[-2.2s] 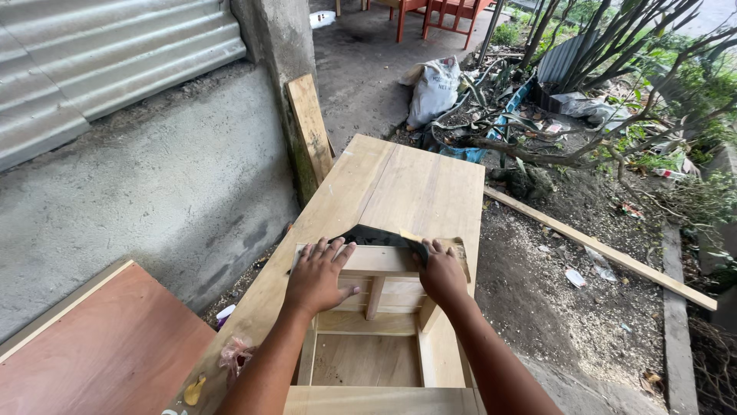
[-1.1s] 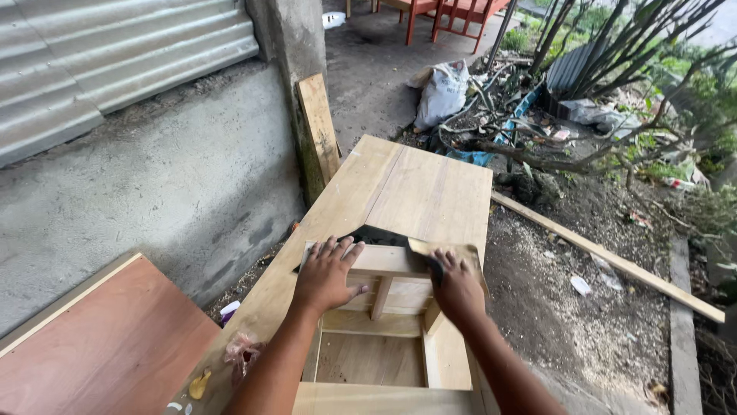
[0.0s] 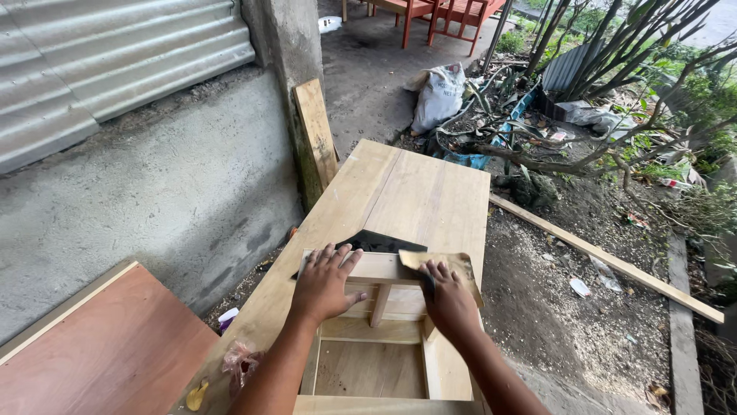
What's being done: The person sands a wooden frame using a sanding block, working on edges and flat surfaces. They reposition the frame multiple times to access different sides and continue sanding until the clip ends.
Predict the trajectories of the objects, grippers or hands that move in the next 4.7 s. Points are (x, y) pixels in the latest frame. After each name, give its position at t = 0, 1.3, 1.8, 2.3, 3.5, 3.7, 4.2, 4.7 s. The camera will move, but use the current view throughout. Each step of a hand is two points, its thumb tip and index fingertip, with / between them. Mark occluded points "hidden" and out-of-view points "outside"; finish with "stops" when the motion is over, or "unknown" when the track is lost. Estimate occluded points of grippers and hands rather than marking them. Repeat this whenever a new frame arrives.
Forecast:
sandpaper sheet, black with tan backing: (442, 269) (435, 268) (440, 265) (459, 259) (393, 300) (395, 295) (407, 270) (394, 256)
light wooden stool frame: (383, 344) (386, 343) (384, 343) (386, 343) (380, 344) (381, 345) (367, 344) (367, 345)
left hand: (366, 296)/(358, 248) (366, 294)/(357, 248) (367, 294)/(357, 248) (365, 293)/(357, 247) (373, 293)/(356, 238) (362, 293)/(377, 260) (427, 286)/(452, 257) (434, 252)/(421, 248)
right hand: (423, 280)/(423, 262) (415, 281)/(415, 264) (425, 275)/(424, 256) (440, 265)/(447, 256) (395, 308)/(408, 321) (407, 298)/(399, 296) (456, 283)/(457, 272) (455, 283)/(452, 276)

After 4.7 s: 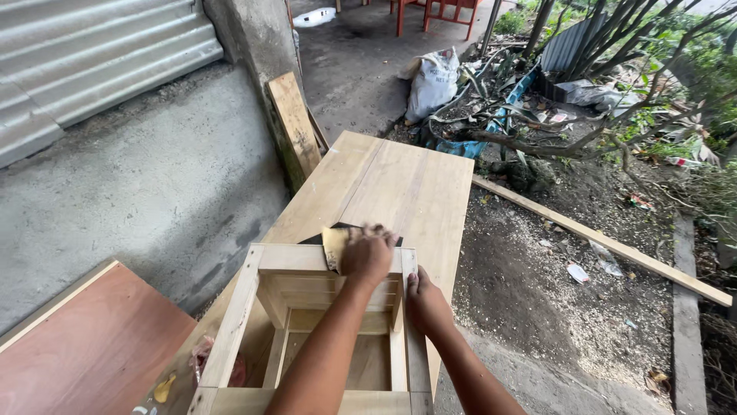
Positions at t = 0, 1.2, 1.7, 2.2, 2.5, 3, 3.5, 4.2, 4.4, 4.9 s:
sandpaper sheet, black with tan backing: (355, 248) (363, 254) (363, 269) (361, 250) (350, 261) (265, 257) (319, 246) (286, 254) (328, 246) (331, 251)
left hand: (394, 242)/(384, 239) (400, 257)/(397, 245) (406, 261)/(405, 246) (394, 254)/(395, 244) (387, 260)/(387, 249) (307, 259)/(306, 243) (342, 258)/(351, 255) (330, 241)/(330, 249) (375, 245)/(376, 241) (380, 249)/(381, 247)
right hand: (413, 274)/(413, 267) (413, 273)/(410, 268) (413, 272)/(423, 260) (413, 271)/(421, 252) (411, 270)/(420, 251) (413, 270)/(424, 253) (418, 268)/(423, 266) (404, 274)/(395, 239) (389, 279)/(392, 244) (382, 272)/(396, 240)

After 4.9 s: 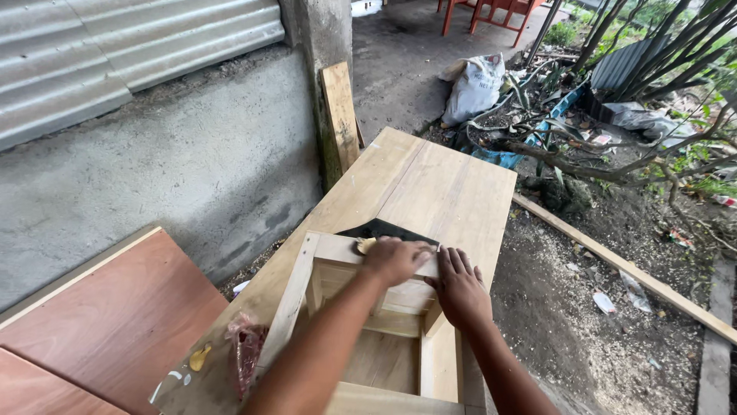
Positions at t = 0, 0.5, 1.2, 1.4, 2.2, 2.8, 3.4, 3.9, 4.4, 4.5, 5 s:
sandpaper sheet, black with tan backing: (378, 247) (360, 241) (307, 234) (343, 242) (316, 241) (381, 268) (394, 262) (345, 246) (366, 261) (413, 262) (401, 261)
left hand: (429, 252)/(428, 250) (412, 246)/(409, 239) (351, 242)/(339, 239) (390, 253)/(378, 252) (357, 258)/(362, 236) (411, 279)/(414, 271) (427, 307)/(428, 266) (363, 268)/(357, 242) (373, 261)/(368, 237) (427, 283)/(426, 258) (402, 289)/(403, 278)
right hand: (427, 276)/(444, 245) (427, 277)/(446, 245) (428, 277)/(446, 247) (426, 276)/(445, 244) (455, 287)/(451, 247) (456, 282)/(451, 246) (454, 287)/(450, 247) (455, 284)/(451, 246) (449, 283)/(450, 245) (448, 273)/(454, 242) (449, 311)/(476, 265)

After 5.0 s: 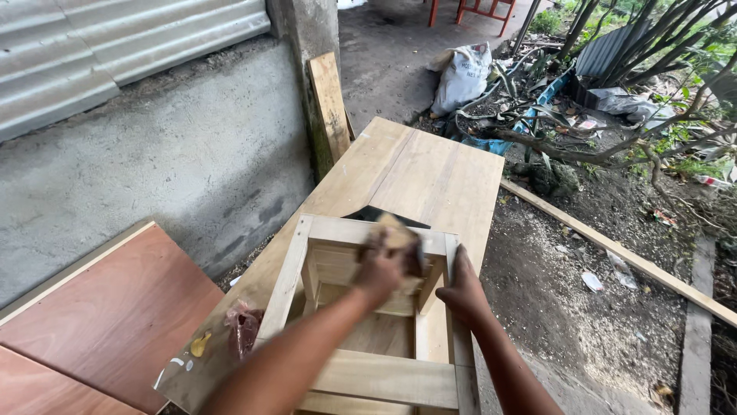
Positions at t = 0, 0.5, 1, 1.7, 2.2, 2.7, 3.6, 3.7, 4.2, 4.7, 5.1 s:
sandpaper sheet, black with tan backing: (394, 243) (408, 247) (411, 248) (388, 286) (380, 257) (337, 252) (383, 255) (416, 262) (390, 256) (355, 246) (350, 235)
left hand: (395, 270)/(396, 260) (412, 282)/(412, 276) (417, 268)/(421, 263) (388, 287)/(393, 285) (359, 239)/(357, 230) (342, 236)/(341, 226) (374, 241)/(378, 232) (401, 245)/(404, 236) (380, 235)/(382, 229) (338, 213)/(338, 205) (328, 199)/(327, 191)

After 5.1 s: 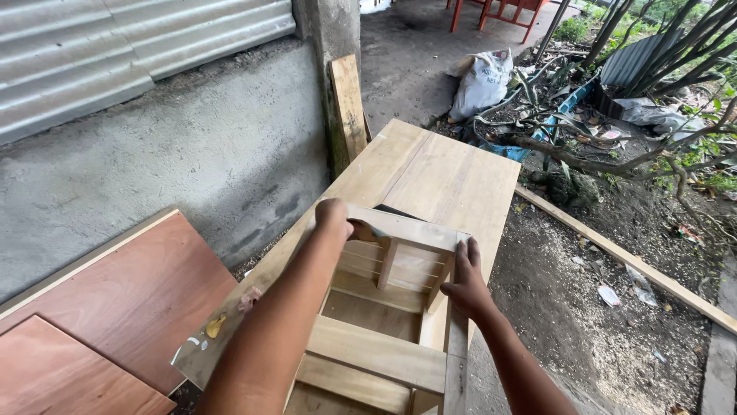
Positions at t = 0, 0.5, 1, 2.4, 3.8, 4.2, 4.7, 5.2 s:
sandpaper sheet, black with tan backing: (362, 229) (396, 239) (318, 239) (322, 226) (327, 227) (309, 212) (331, 229) (316, 268)
light wooden stool frame: (375, 296) (377, 288) (385, 292) (389, 302) (383, 297) (388, 301) (394, 305) (396, 307)
left hand: (342, 193)/(342, 185) (377, 209)/(374, 198) (324, 258)/(328, 240) (328, 243)/(326, 226) (328, 239)/(329, 219) (345, 207)/(347, 187) (333, 242)/(336, 233) (318, 285)/(327, 270)
right hand: (444, 288)/(464, 240) (446, 284)/(466, 239) (455, 279)/(470, 234) (323, 319)/(343, 343) (290, 311)/(319, 263) (298, 310)/(324, 268) (313, 321)/(339, 342) (320, 320)/(335, 340)

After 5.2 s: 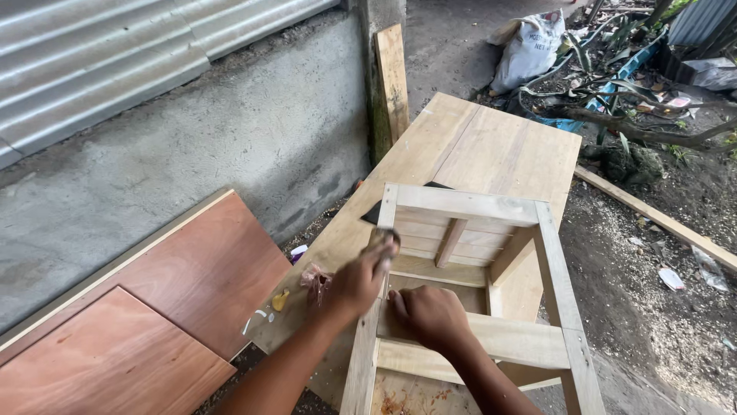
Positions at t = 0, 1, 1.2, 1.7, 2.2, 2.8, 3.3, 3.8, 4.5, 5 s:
sandpaper sheet, black with tan backing: (382, 244) (377, 250) (375, 289) (427, 229) (392, 233) (394, 216) (388, 218) (377, 239) (396, 226) (412, 230)
left hand: (386, 261)/(393, 246) (387, 267)/(395, 249) (377, 303)/(380, 295) (371, 221)/(367, 225) (380, 216)/(395, 234) (377, 225)/(394, 235) (383, 227)/(393, 224) (379, 225)/(403, 219) (379, 218)/(389, 229) (380, 220)/(372, 215)
right hand: (392, 295)/(406, 315) (398, 286)/(408, 267) (394, 299)/(411, 233) (426, 232)/(419, 245) (384, 246)/(384, 241) (392, 236)/(390, 241) (383, 232)/(386, 217) (369, 255)/(389, 229) (399, 214)/(380, 225) (417, 215)/(399, 217)

